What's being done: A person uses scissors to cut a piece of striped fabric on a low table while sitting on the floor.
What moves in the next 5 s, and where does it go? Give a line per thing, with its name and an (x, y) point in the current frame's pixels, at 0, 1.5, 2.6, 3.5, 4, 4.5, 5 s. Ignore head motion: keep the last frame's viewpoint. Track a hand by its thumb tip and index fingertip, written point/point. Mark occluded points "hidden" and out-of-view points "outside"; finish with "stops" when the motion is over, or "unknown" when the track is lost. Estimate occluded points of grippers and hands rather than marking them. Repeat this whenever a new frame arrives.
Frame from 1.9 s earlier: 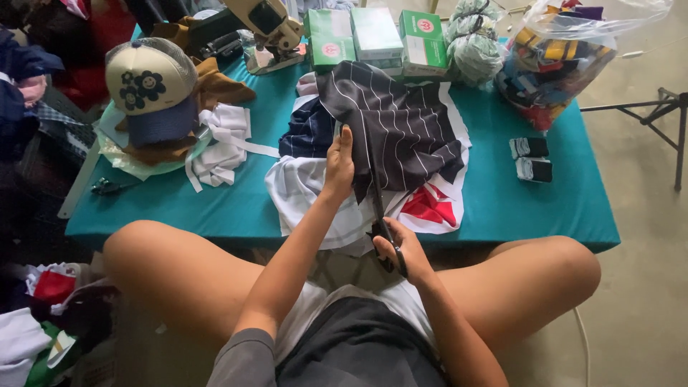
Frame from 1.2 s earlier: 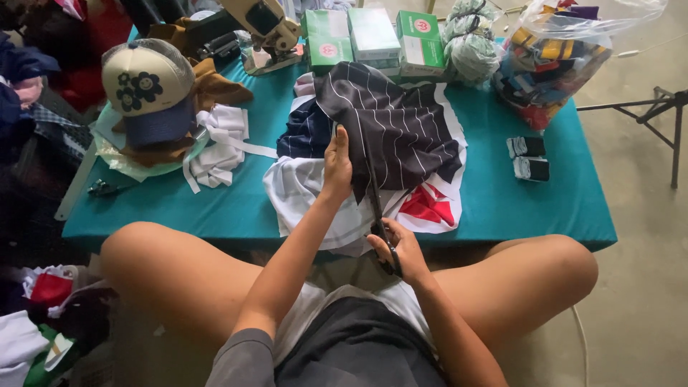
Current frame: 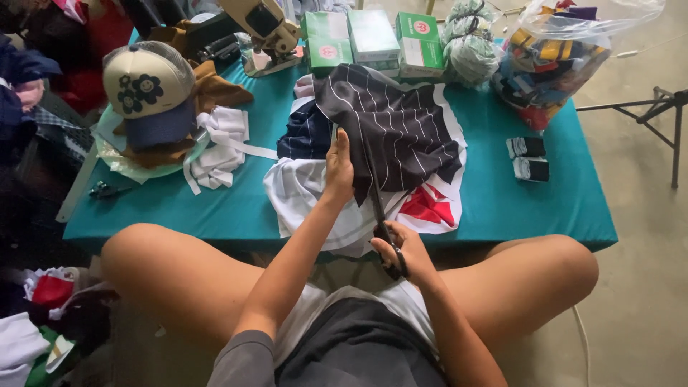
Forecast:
large black scissors: (378, 210) (481, 162) stops
left hand: (340, 124)/(358, 136) (362, 153)/(352, 160) (364, 152)/(355, 157) (363, 135)/(363, 137) (395, 184)/(385, 146) (338, 143)/(347, 131) (347, 132)/(353, 126)
right hand: (370, 241)/(374, 231) (495, 149)/(501, 140) (465, 113)/(472, 111) (444, 174)/(460, 155) (437, 156)/(423, 141) (473, 153)/(470, 142) (487, 134)/(472, 132)

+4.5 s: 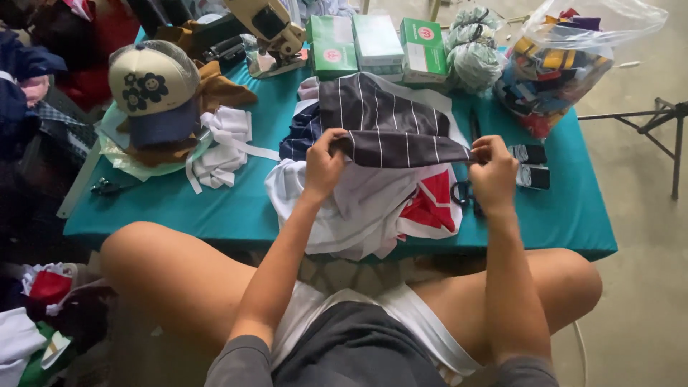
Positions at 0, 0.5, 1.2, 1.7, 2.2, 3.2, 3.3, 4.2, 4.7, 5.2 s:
large black scissors: (474, 172) (474, 172) (474, 172) (474, 172) (474, 172) (471, 178) (471, 179) (466, 167) (463, 187) (421, 198)
dark pinstriped fabric: (389, 127) (392, 125) (403, 126) (420, 111) (404, 128) (399, 132) (399, 133) (391, 132) stops
left hand: (340, 147)/(349, 135) (350, 136)/(355, 131) (366, 154)/(360, 146) (383, 90)/(386, 78) (361, 115)/(355, 113) (361, 145)/(361, 150) (365, 152)/(362, 158) (349, 141)/(351, 139) (359, 145)/(364, 143) (354, 127)/(359, 138)
right hand: (475, 160)/(472, 149) (488, 141)/(474, 138) (422, 165)/(427, 147) (433, 140)/(424, 136) (409, 160)/(403, 153) (470, 194)/(490, 191) (464, 195)/(485, 192) (482, 156)/(463, 173) (444, 204)/(445, 212) (424, 240)/(409, 240)

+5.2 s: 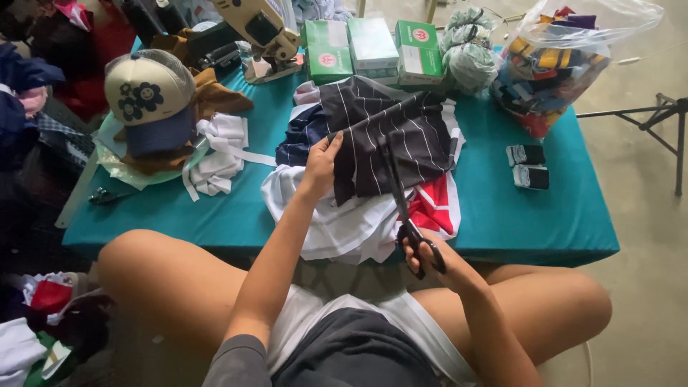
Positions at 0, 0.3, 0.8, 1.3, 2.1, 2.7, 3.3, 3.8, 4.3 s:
large black scissors: (402, 209) (390, 220) (381, 215) (386, 205) (379, 207) stops
left hand: (347, 131)/(353, 142) (345, 125)/(352, 139) (344, 131)/(351, 141) (359, 143)/(369, 154) (348, 133)/(357, 150) (347, 141)/(360, 148) (354, 139)/(366, 146) (352, 139)/(358, 152) (339, 137)/(348, 155)
right hand: (420, 243)/(406, 243) (418, 257)/(404, 260) (393, 251)/(389, 252) (385, 222)/(383, 230) (378, 237)/(378, 239) (382, 234)/(380, 235) (382, 234)/(383, 239) (381, 238)/(382, 241) (377, 241)/(379, 241)

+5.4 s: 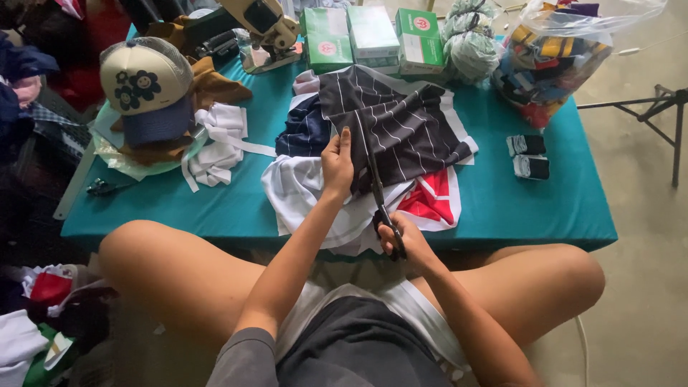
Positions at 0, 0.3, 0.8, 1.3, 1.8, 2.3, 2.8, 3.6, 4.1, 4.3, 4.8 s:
large black scissors: (378, 197) (379, 199) (380, 199) (380, 200) (392, 210) (418, 203) (411, 208) (388, 205) (388, 196) stops
left hand: (343, 130)/(351, 150) (342, 132)/(350, 151) (342, 133)/(350, 152) (343, 132)/(352, 150) (327, 131)/(336, 149) (345, 132)/(338, 152) (345, 130)/(348, 145) (349, 129)/(352, 156) (365, 144)/(363, 170) (360, 130)/(364, 153) (360, 119)/(363, 145)
right hand: (376, 226)/(377, 229) (377, 226)/(380, 231) (376, 226)/(381, 232) (376, 225)/(383, 233) (406, 238)/(412, 254) (448, 238)/(429, 246) (440, 246)/(422, 250) (400, 238)/(398, 243) (387, 212)/(387, 224) (390, 216)/(390, 227) (376, 231)/(383, 224)

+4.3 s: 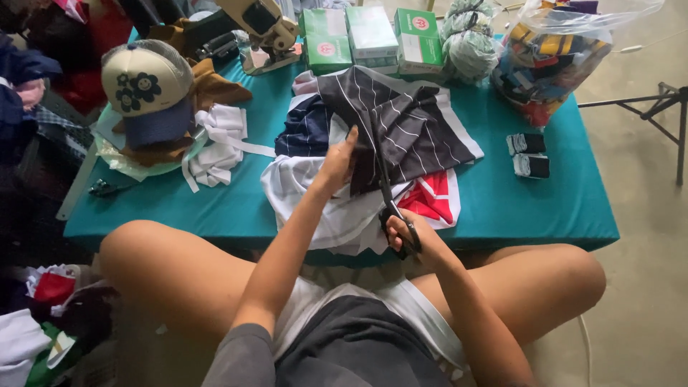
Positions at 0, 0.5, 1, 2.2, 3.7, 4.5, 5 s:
large black scissors: (387, 198) (387, 199) (385, 201) (381, 200) (382, 200) (399, 208) (398, 209)
dark pinstriped fabric: (396, 127) (395, 131) (391, 144) (391, 144) (391, 145) (386, 143) (385, 144)
left hand: (356, 131)/(361, 155) (356, 121)/(359, 147) (346, 131)/(353, 149) (330, 125)/(341, 145) (341, 128)/(344, 152) (343, 137)/(343, 155) (331, 130)/(333, 151)
right hand: (387, 216)/(387, 227) (373, 232)/(380, 225) (383, 226)/(383, 231) (379, 232)/(388, 239) (379, 230)/(383, 232) (438, 251)/(411, 257) (427, 252)/(407, 254)

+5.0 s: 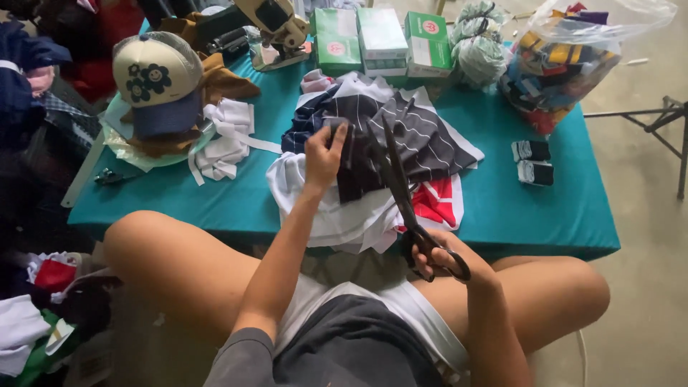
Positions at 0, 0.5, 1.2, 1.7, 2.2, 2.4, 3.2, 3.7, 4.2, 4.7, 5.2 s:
large black scissors: (406, 207) (395, 211) (395, 214) (395, 214) (382, 203) (385, 202) (384, 199) (385, 199) (385, 199) (404, 206) (462, 137)
dark pinstriped fabric: (396, 142) (392, 140) (393, 139) (392, 139) (395, 141) (395, 139) (395, 139) (396, 139) (395, 139) (390, 141) (413, 150)
left hand: (343, 126)/(343, 147) (321, 112)/(338, 124) (316, 114)/(335, 114) (318, 116)/(337, 120) (332, 126)/(350, 131) (334, 126)/(352, 129) (338, 124)/(354, 126) (340, 124)/(355, 124) (344, 124)/(356, 120) (321, 111)/(334, 113) (386, 200)/(379, 185)
right hand: (434, 251)/(413, 252) (415, 256)/(405, 261) (410, 257)/(409, 261) (407, 254)/(406, 257) (381, 243)/(381, 237) (382, 238)/(381, 233) (381, 235)/(381, 232) (379, 230)/(383, 233) (379, 227)/(385, 235) (421, 238)/(414, 244) (463, 163)/(453, 176)

